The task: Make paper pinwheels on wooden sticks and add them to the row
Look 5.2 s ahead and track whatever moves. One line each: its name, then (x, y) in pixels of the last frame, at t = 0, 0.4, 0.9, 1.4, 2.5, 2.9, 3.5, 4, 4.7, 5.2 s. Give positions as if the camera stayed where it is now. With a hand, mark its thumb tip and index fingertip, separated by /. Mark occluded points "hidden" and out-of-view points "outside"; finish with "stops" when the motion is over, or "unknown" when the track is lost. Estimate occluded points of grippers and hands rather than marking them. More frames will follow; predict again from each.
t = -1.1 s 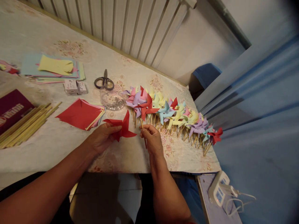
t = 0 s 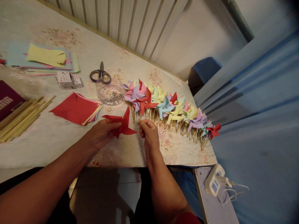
red paper pinwheel: (122, 124) (123, 125) (125, 125) (124, 125) (124, 125) (124, 125) (124, 125) (124, 125) (96, 155) (58, 196)
wooden stick: (142, 129) (141, 128) (141, 127) (139, 128) (140, 129) (140, 130) (140, 130) (140, 129) (153, 155) (152, 169)
left hand: (124, 124)/(123, 123) (125, 125)/(125, 123) (127, 124)/(126, 125) (126, 125)/(126, 124) (125, 125)/(125, 123) (125, 125)/(124, 125) (125, 125)/(124, 125) (125, 126)/(123, 126) (100, 154)/(101, 150) (67, 194)/(66, 188)
right hand: (141, 122)/(140, 124) (140, 123)/(140, 126) (140, 121)/(140, 125) (138, 121)/(137, 123) (139, 121)/(137, 124) (138, 123)/(136, 124) (138, 122)/(136, 125) (140, 122)/(137, 125) (153, 143)/(150, 143) (157, 152)/(153, 154)

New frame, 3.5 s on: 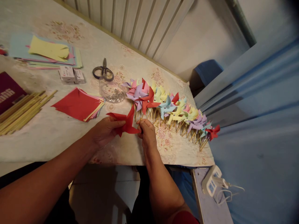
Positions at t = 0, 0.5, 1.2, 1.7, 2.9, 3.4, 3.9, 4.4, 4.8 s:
red paper pinwheel: (126, 123) (126, 123) (98, 151) (60, 191) (73, 190) (66, 195) (69, 193) (69, 190) (68, 193)
wooden stick: (142, 128) (142, 128) (153, 154) (152, 168) (158, 146) (152, 144) (154, 151) (161, 201) (166, 213)
left hand: (127, 123)/(127, 122) (127, 124)/(126, 124) (102, 151)/(103, 146) (68, 189)/(68, 182) (78, 189)/(76, 181) (69, 199)/(72, 184) (74, 192)/(73, 184) (76, 189)/(74, 184) (75, 193)/(73, 184)
right hand: (140, 121)/(138, 124) (142, 120)/(138, 123) (154, 142)/(151, 142) (157, 151)/(154, 153) (164, 148)/(163, 147) (152, 147)/(151, 143) (154, 152)/(148, 144) (162, 196)/(156, 180) (166, 199)/(161, 196)

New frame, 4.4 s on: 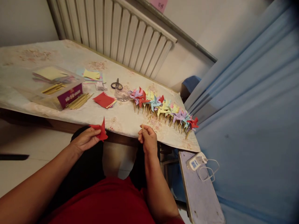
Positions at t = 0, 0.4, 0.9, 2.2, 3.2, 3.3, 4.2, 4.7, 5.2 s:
wooden stick: (143, 134) (144, 136) (144, 137) (146, 138) stops
right hand: (142, 129)/(141, 126) (143, 128)/(142, 131) stops

